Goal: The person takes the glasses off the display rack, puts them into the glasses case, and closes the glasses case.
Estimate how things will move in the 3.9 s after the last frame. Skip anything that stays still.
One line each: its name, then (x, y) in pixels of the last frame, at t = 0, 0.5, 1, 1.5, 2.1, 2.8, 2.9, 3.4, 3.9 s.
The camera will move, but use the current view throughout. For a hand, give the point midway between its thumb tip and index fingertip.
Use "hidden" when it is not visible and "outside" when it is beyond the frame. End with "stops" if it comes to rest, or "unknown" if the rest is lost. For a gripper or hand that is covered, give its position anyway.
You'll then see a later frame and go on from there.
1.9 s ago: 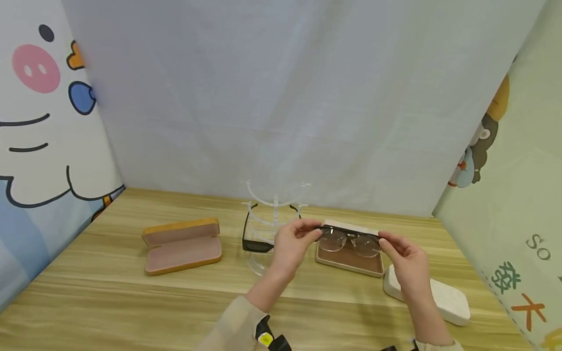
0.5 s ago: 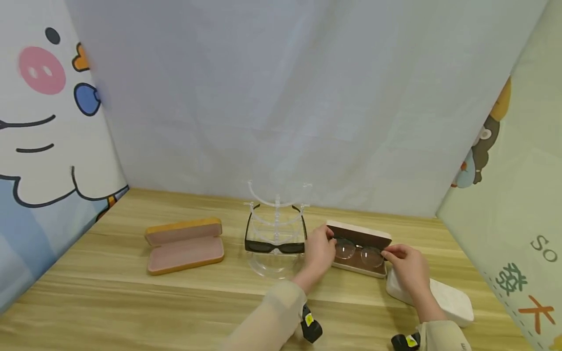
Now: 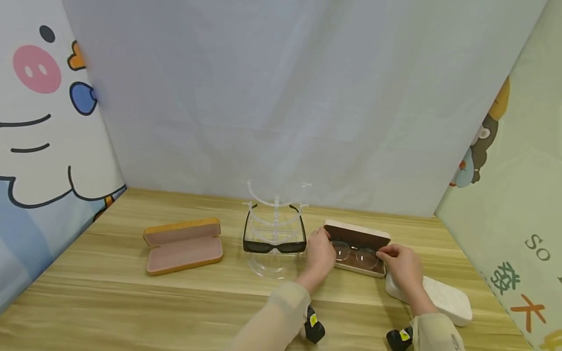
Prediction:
left hand: (324, 237) (326, 240) (326, 239) (325, 240) (323, 225) (323, 225) (323, 225) (323, 228) (322, 233)
right hand: (369, 247) (370, 249) (372, 249) (373, 249) (377, 236) (375, 240) (375, 240) (375, 244) (374, 248)

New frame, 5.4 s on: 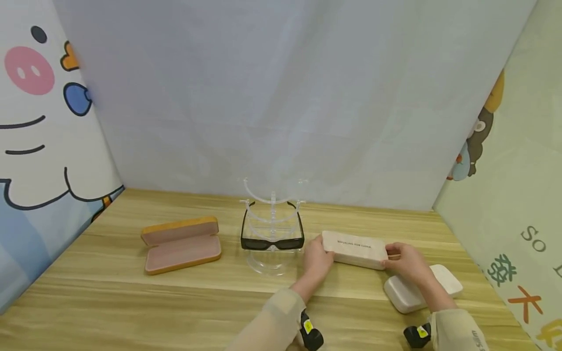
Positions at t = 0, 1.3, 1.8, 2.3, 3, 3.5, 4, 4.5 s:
left hand: (324, 240) (304, 248) (276, 240) (250, 231) (246, 231) (244, 229) (242, 226) (243, 223)
right hand: (374, 250) (354, 236) (328, 233) (306, 230) (301, 231) (298, 232) (299, 232) (302, 228)

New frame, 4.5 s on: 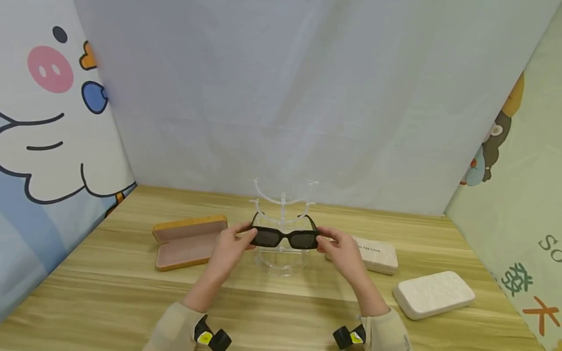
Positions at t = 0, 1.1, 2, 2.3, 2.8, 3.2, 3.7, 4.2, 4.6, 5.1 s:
black sunglasses: (285, 238) (292, 222) (296, 212) (296, 207) (297, 208) (301, 209) (303, 209) (305, 210) (302, 210) (300, 210)
left hand: (253, 223) (253, 215) (248, 202) (248, 194) (252, 195) (255, 198) stops
right hand: (311, 230) (325, 217) (333, 206) (335, 200) (334, 200) (337, 201) (338, 201) (340, 201) (338, 204) (337, 205)

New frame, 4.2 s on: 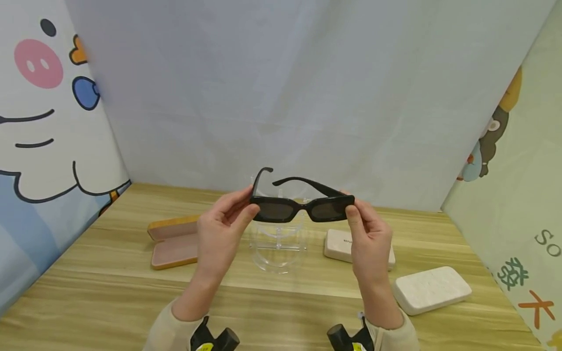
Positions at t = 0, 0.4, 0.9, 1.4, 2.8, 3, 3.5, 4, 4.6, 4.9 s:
black sunglasses: (303, 208) (300, 208) (297, 208) (297, 208) (253, 216) (240, 222) (218, 230) (204, 231) (195, 234) (192, 238)
left hand: (254, 197) (252, 196) (254, 197) (255, 198) (216, 207) (205, 211) (186, 220) (173, 221) (166, 228) (164, 235)
right hand: (338, 198) (336, 202) (335, 203) (333, 203) (287, 213) (277, 217) (255, 225) (240, 224) (230, 226) (226, 231)

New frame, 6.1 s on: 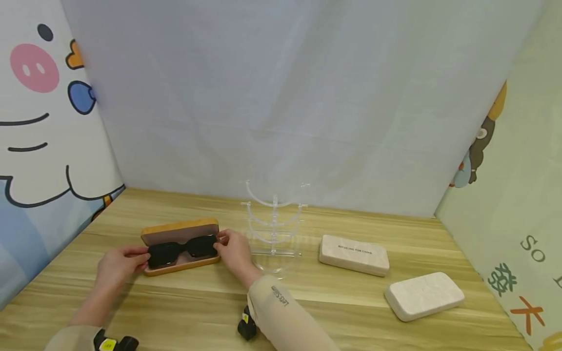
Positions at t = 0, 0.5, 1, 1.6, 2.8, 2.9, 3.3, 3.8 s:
right hand: (216, 237) (216, 238) (217, 225) (215, 220) (214, 228) (213, 230) (213, 232) (213, 236)

